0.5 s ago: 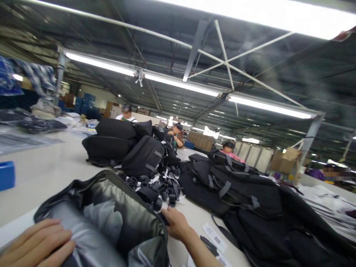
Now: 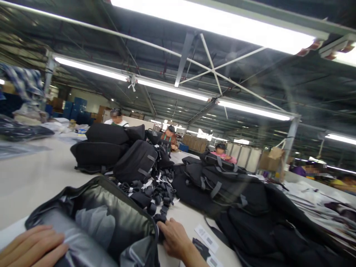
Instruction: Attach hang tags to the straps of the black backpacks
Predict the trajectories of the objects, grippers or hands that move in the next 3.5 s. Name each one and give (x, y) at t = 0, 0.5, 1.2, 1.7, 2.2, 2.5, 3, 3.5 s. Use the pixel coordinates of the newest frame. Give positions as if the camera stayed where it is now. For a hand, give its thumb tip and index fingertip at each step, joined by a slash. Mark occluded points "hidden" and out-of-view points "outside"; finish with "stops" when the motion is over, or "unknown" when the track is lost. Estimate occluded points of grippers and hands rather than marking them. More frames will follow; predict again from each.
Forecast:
black bag with gray handles and silver lining: hidden (106, 223) (109, 240) (103, 230) (91, 235) (82, 231) stops
rolled black shoulder strap with white tie: (160, 225) (178, 186) hidden hidden hidden hidden hidden hidden
black and white hang tag set: hidden hidden hidden hidden (173, 255) (173, 255) (190, 246) (190, 247)
right hand: (168, 244)/(159, 228) (178, 188)/(173, 190) (142, 192)/(141, 196) (153, 190)/(153, 183) (163, 224)/(161, 209) (198, 245)/(195, 252) outside (203, 242)/(200, 250)

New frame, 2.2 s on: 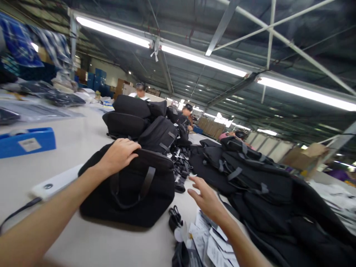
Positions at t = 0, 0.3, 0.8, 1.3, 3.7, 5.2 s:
black bag with gray handles and silver lining: (129, 185) (125, 181) (126, 183) (126, 183) (118, 179) (121, 172)
black and white hang tag set: (203, 221) (203, 221) (214, 212) (219, 214) hidden (117, 166)
left hand: (139, 152)/(141, 150) (146, 162)/(151, 155) (184, 243)/(193, 227) (206, 233)/(207, 231) (126, 146)/(131, 154) (127, 159)/(122, 160)
right hand: (189, 191)/(186, 179) (221, 213)/(215, 217) (218, 230)/(213, 231) (221, 212)/(217, 217) unknown

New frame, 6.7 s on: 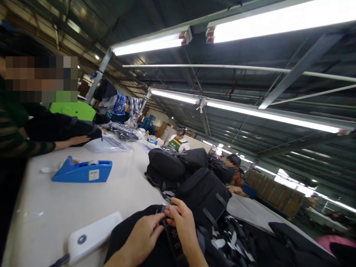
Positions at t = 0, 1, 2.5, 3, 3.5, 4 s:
black bag with gray handles and silver lining: (153, 241) (153, 254) (153, 258) (151, 255) (157, 238) (212, 250)
black and white hang tag set: (175, 241) hidden hidden hidden (167, 247) hidden
left hand: (161, 229)/(168, 222) (166, 228)/(165, 226) (167, 224)/(164, 231) (164, 222)/(162, 229) (154, 206)/(151, 202) (138, 197)/(137, 195)
right hand: (167, 205)/(169, 202) (172, 220)/(168, 225) (169, 224)/(166, 228) (165, 224)/(162, 229) outside/(184, 244) (273, 237)/(265, 233)

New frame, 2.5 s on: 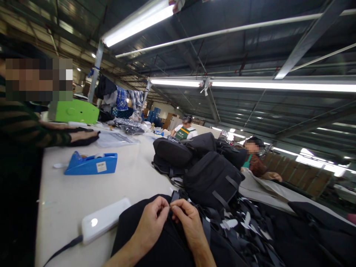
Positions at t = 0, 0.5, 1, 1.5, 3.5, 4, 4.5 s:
black bag with gray handles and silver lining: (161, 237) (160, 234) (165, 220) (220, 229) (291, 205) stops
black and white hang tag set: hidden hidden (179, 227) hidden (249, 197) stops
left hand: (169, 207)/(167, 213) (167, 205)/(166, 211) (154, 190)/(153, 187) (140, 183)/(139, 182) unknown
right hand: (172, 206)/(169, 210) (169, 207)/(166, 211) (191, 248)/(190, 224) (289, 214)/(280, 211) outside outside unknown

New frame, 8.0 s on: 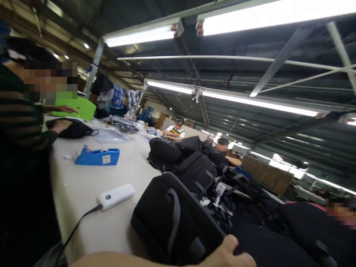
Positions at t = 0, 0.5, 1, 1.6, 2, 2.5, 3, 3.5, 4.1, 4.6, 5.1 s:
black bag with gray handles and silver lining: hidden (183, 232) (174, 235) (176, 242) (180, 221) (144, 212) (143, 179) (156, 203) (164, 214) (167, 225) (190, 235)

